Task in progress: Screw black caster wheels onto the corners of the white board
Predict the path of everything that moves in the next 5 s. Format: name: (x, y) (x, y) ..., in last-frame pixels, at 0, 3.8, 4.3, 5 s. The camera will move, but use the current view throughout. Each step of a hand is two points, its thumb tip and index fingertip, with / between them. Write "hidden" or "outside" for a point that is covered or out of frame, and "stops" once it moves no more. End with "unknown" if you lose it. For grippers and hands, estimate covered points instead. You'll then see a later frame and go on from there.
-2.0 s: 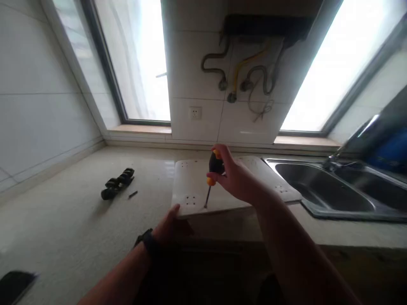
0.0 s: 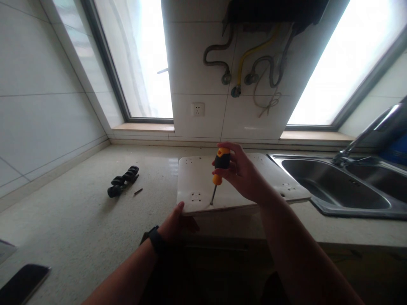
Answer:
orange and black screwdriver: (218, 176) (311, 224) (319, 231) (318, 231)
dark metal screw: (138, 192) (148, 196) (182, 191) (257, 196)
left hand: (184, 201)/(198, 210) (146, 195)/(142, 192) (179, 192)/(171, 186) (254, 193)/(244, 188)
right hand: (215, 173)/(218, 149) (318, 204)/(313, 195) (323, 210)/(316, 201) (319, 208)/(313, 204)

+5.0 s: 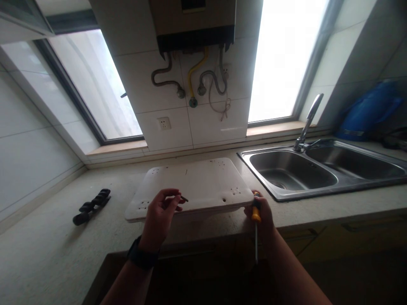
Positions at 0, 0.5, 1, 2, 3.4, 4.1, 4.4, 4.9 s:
orange and black screwdriver: (256, 218) (256, 217) (256, 215) (256, 216) (256, 216) (247, 176) (240, 176) (230, 177)
dark metal screw: (183, 198) (222, 198) stops
left hand: (181, 196)/(179, 193) (220, 197)/(221, 194) (224, 199)/(226, 195) (223, 208)/(229, 195) (194, 207)/(212, 226) (192, 206)/(210, 221) stops
right hand: (255, 197)/(254, 194) (255, 196)/(253, 193) (255, 196)/(253, 193) (255, 196)/(253, 193) (259, 197)/(256, 192) (251, 163)/(264, 151) (241, 163)/(252, 150) (225, 167)/(231, 152)

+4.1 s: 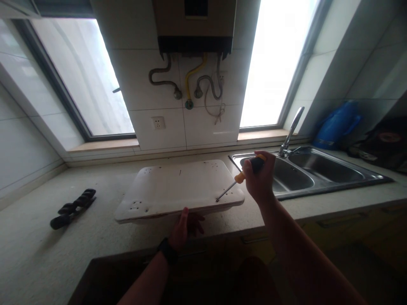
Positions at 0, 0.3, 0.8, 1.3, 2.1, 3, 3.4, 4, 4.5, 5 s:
orange and black screwdriver: (241, 177) (235, 177) (226, 177) (218, 177) (219, 178) (226, 177) (224, 176) stops
left hand: (186, 206)/(204, 221) (186, 206)/(204, 221) (187, 207)/(203, 221) (209, 229)/(207, 235) (210, 243)/(211, 239) (209, 212)/(211, 194) (207, 212)/(212, 194) stops
right hand: (245, 164)/(257, 154) (236, 165)/(246, 153) (221, 168)/(227, 154) (214, 170)/(210, 154) (223, 167)/(211, 151) (224, 167)/(218, 151) (219, 168)/(218, 155) (217, 165)/(215, 150) (218, 166)/(218, 155) (216, 167)/(216, 158)

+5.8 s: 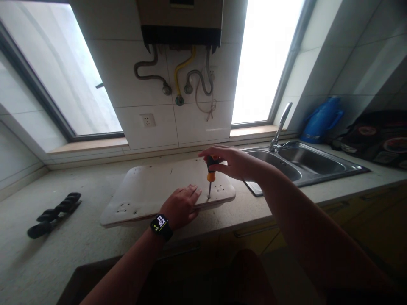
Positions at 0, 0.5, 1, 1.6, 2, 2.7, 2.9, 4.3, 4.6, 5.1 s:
right hand: (209, 167)/(200, 155) (212, 168)/(201, 155) (212, 167)/(200, 152) (208, 166)/(199, 159) (208, 166)/(195, 152) (205, 165)/(200, 150) (204, 164)/(204, 147) (202, 159)/(198, 148) (199, 162)/(205, 153) (199, 163)/(204, 157)

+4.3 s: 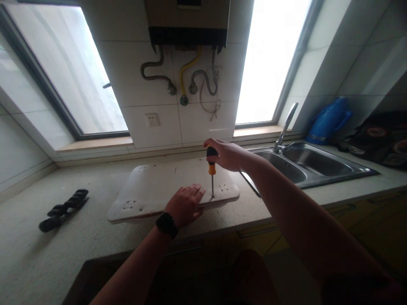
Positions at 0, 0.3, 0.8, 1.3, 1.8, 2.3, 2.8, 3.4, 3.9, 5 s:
orange and black screwdriver: (212, 169) (213, 170) (214, 176) (218, 174) (218, 172) (223, 175) (229, 177) (228, 177) (234, 179) (234, 180)
left hand: (200, 210)/(206, 191) (201, 210)/(206, 191) (204, 210)/(209, 192) (203, 209)/(208, 190) (203, 208)/(210, 188) (205, 208)/(213, 190) (205, 207)/(215, 192) (206, 206)/(215, 192) stops
right hand: (208, 159)/(204, 148) (205, 161)/(210, 152) (205, 162)/(209, 157) (211, 158)/(218, 155) (217, 164)/(212, 154) (221, 167)/(220, 160) (234, 172)/(229, 163) (223, 168)/(234, 168) (236, 170)/(235, 165) (237, 176)/(243, 179)

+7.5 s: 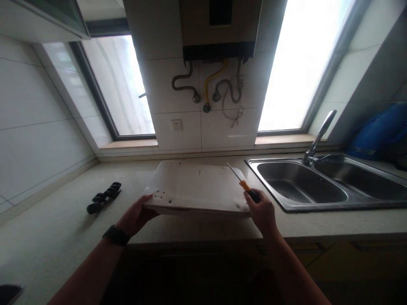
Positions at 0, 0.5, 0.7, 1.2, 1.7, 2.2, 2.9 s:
orange and black screwdriver: (245, 186) (226, 179) (200, 182) (165, 183) (154, 184) (154, 186) (153, 187)
left hand: (155, 197)/(158, 196) (153, 206)/(158, 202) (151, 207)/(158, 203) (149, 208)/(163, 207) (149, 207)/(163, 206) (153, 213)/(161, 204) (151, 210)/(161, 205)
right hand: (246, 193)/(249, 191) (230, 186)/(235, 181) (207, 184)/(206, 177) (172, 181)/(165, 180) (160, 178)/(157, 182) (159, 187)/(157, 182) (151, 187)/(157, 177)

